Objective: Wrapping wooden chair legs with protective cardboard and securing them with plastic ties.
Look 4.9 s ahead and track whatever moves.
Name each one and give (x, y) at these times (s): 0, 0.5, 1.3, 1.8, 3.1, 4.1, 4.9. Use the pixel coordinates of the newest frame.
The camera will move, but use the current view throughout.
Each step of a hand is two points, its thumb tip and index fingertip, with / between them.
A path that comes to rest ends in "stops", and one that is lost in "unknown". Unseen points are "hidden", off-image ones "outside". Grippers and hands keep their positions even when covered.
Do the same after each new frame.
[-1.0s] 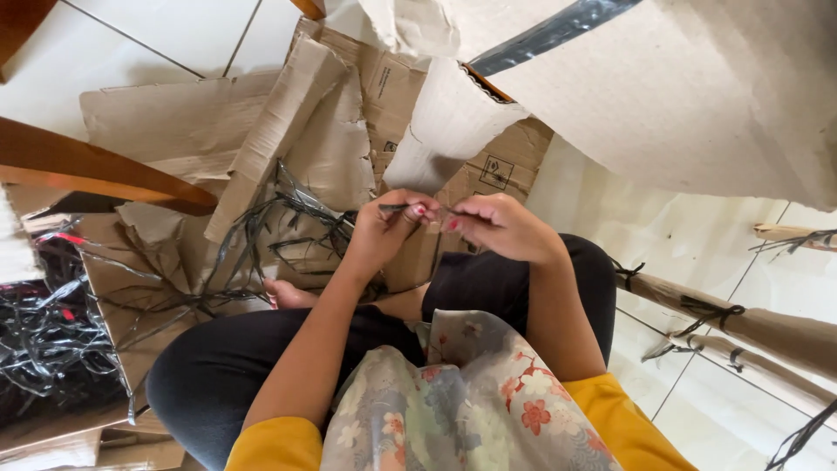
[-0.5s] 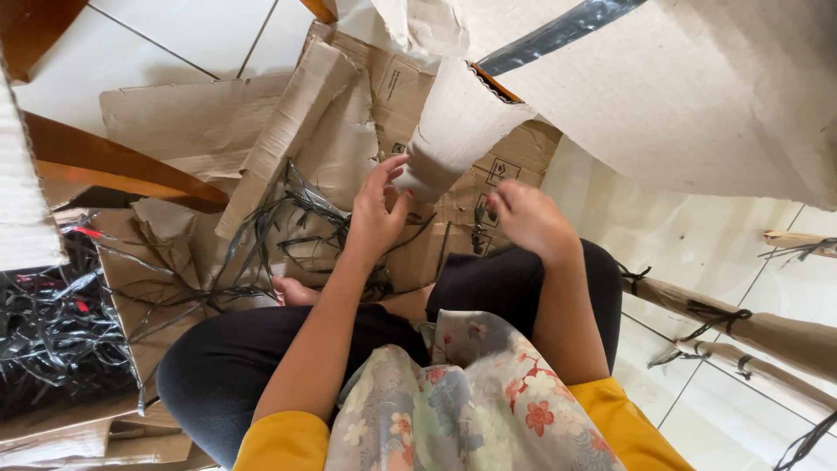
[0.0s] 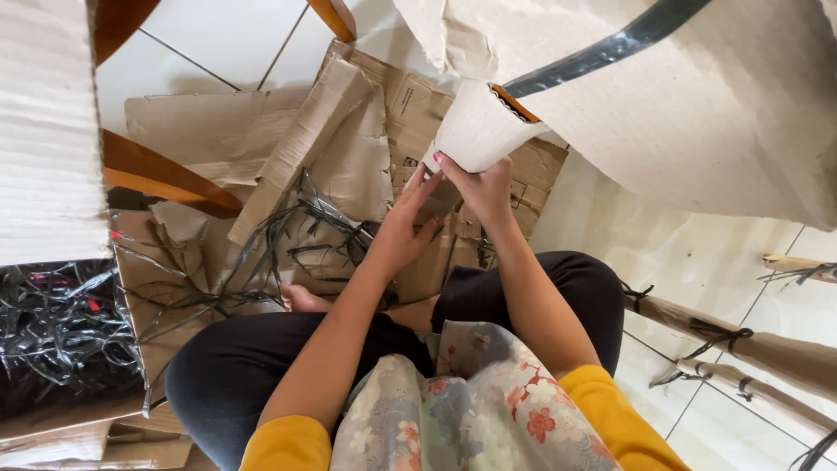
black plastic tie: hidden hidden hidden (490, 240) hidden (490, 274) (505, 254)
rolled cardboard leg sleeve: (473, 141) (492, 156) (474, 204) (484, 210) (478, 208) (494, 208) (493, 216)
left hand: (435, 223)/(443, 173) (443, 221)/(451, 203) (454, 238)/(429, 227) (473, 246)/(452, 197) (446, 174)/(464, 139) (493, 254)/(507, 255) (514, 256)/(520, 230)
right hand: (438, 157)/(454, 143) (456, 179)/(475, 154) (435, 220)/(466, 187) (452, 249)/(478, 213) (500, 216)/(525, 164) (512, 225)/(539, 211) (484, 286)/(482, 286)

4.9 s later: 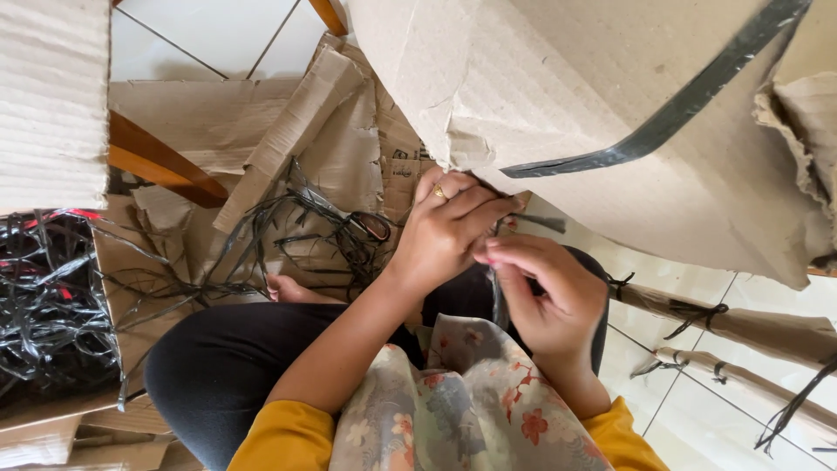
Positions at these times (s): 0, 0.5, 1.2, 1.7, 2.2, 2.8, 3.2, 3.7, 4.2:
black plastic tie: (504, 225) (490, 219) (481, 211) (481, 200) (474, 202) (475, 205) (490, 211) (470, 199) (486, 200)
rolled cardboard leg sleeve: (494, 183) (490, 186) (489, 187) (465, 192) stops
left hand: (512, 227)/(517, 204) (496, 226)/(500, 225) (456, 189)/(467, 198) (358, 160)/(392, 196) (438, 196)/(426, 172) (466, 222)/(472, 220) (461, 225)/(467, 234) (431, 186)/(455, 212) (446, 196)/(459, 229)
right hand: (483, 256)/(483, 255) (500, 218)/(503, 222) (488, 216)/(487, 208) (495, 219)/(491, 221) (486, 213)/(481, 221) (483, 222)/(485, 219) (509, 225)/(509, 229) (510, 254)/(476, 277) (562, 215)/(529, 240)

